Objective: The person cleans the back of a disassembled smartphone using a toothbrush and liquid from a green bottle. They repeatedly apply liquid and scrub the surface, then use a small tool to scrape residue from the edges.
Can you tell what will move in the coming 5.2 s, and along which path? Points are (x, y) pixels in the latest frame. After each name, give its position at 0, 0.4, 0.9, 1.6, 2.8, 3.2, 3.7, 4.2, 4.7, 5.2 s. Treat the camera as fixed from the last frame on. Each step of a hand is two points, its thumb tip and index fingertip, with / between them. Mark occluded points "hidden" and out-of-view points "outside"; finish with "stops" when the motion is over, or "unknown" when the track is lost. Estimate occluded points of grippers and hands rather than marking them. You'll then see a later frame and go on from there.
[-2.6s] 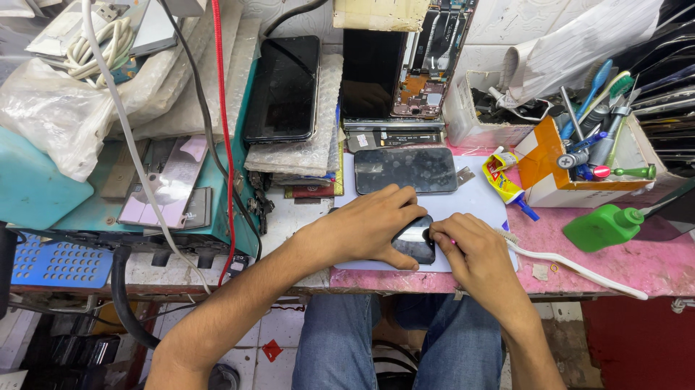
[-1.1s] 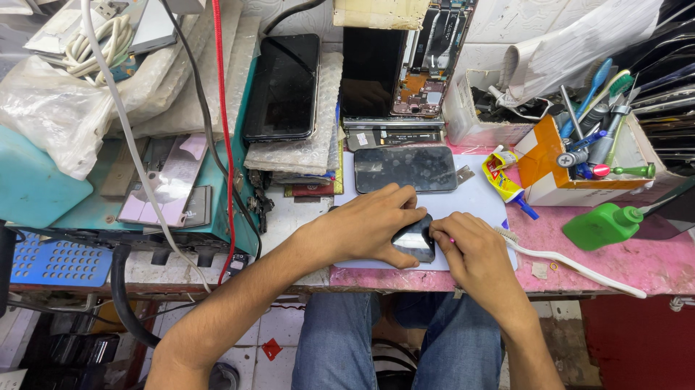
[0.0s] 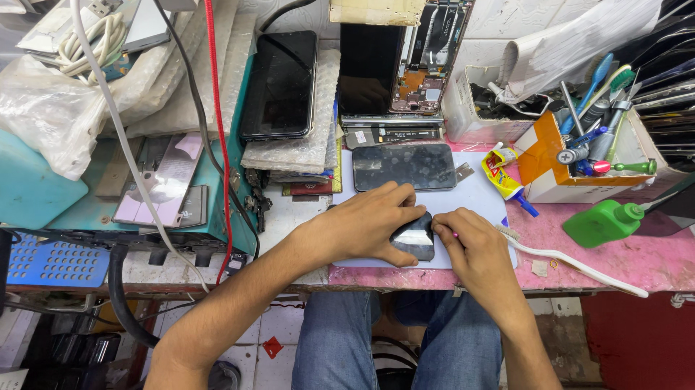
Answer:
green squeeze bottle: (601, 224) (601, 224) (601, 224) (601, 224) (601, 224) (601, 224) (601, 224) (601, 224) (601, 224) (542, 242)
thin wire tool with pink tip: (453, 234) (453, 236) (452, 235) (452, 236) (453, 237) (451, 237) (475, 230) (473, 219) stops
right hand: (438, 229)/(439, 223) (438, 234)/(436, 228) (439, 232)/(437, 226) (437, 235)/(434, 228) (437, 234)/(436, 227) (439, 236)/(435, 230) (461, 221)/(464, 211) (488, 219)/(501, 203) (573, 235)/(655, 223) (536, 256)/(553, 242)

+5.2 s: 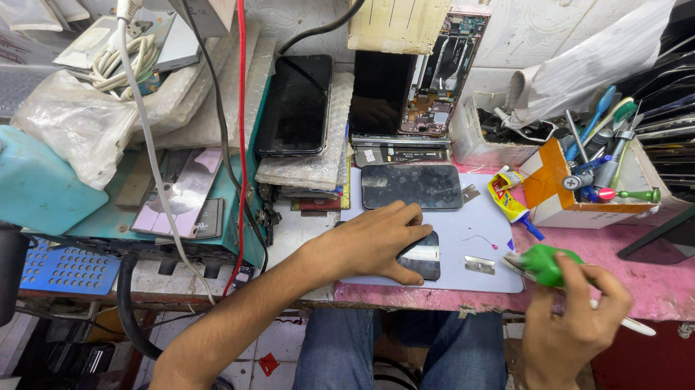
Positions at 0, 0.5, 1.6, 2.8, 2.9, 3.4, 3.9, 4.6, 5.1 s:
white toothbrush: (594, 304) (594, 304) (594, 304) (594, 304) (594, 304) (584, 330) (572, 326) (539, 381) (534, 328)
green squeeze bottle: (549, 265) (517, 262) (517, 257) (577, 254) (578, 255) (610, 247) stops
right hand: (542, 279)/(560, 265) (513, 277)/(503, 256) (510, 268)/(516, 249) (547, 250)/(650, 248) (552, 255)/(646, 252) (589, 258)/(678, 245) (584, 283)/(577, 279) outside/(564, 363) (529, 321)/(545, 314)

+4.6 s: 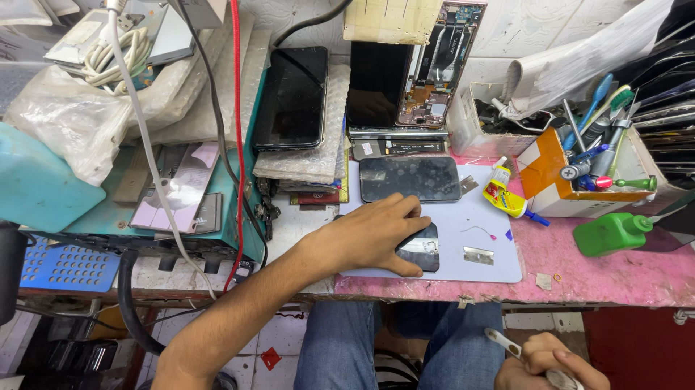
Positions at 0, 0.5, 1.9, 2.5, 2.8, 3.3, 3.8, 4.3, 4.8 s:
white toothbrush: (540, 366) (536, 312) (508, 264) (503, 242) (494, 235) (498, 240) (509, 239) stops
right hand: (567, 378)/(564, 349) (530, 308)/(545, 301) (483, 275)/(466, 250) (486, 251)/(472, 230) (482, 248)/(470, 232) (478, 251)/(464, 234) (483, 252)/(463, 237) stops

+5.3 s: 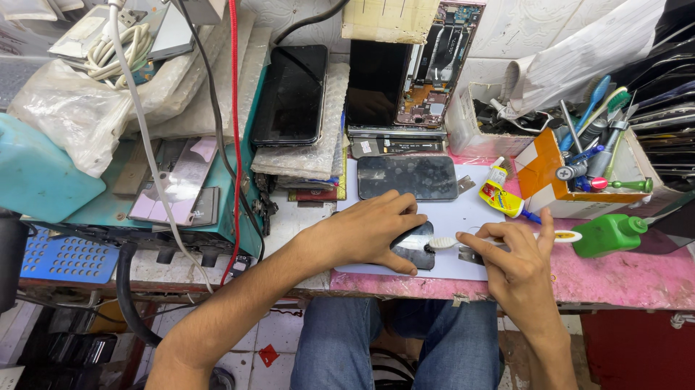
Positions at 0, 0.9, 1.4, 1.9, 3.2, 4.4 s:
white toothbrush: (505, 239) (500, 242) (508, 241) (516, 259) (461, 307) (456, 304)
right hand: (482, 250)/(461, 237) (478, 251)/(460, 234) (484, 251)/(467, 233) (497, 256)/(489, 236) (448, 306)/(440, 265) (443, 300)/(435, 261)

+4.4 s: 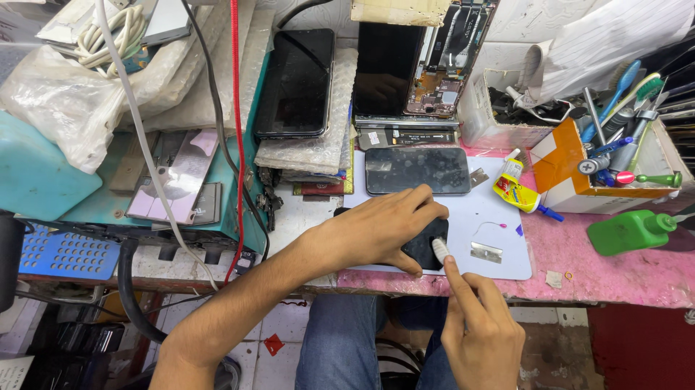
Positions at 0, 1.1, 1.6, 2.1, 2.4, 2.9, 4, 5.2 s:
white toothbrush: (469, 303) (465, 301) (472, 308) (515, 310) (522, 250) (526, 253) (514, 237) (513, 232)
right hand: (454, 299)/(447, 258) (451, 295)/(446, 256) (456, 306)/(451, 267) (483, 293)/(475, 255) (484, 253)/(474, 228) (464, 261)/(458, 213) (448, 252)/(449, 230) (447, 241)/(451, 221)

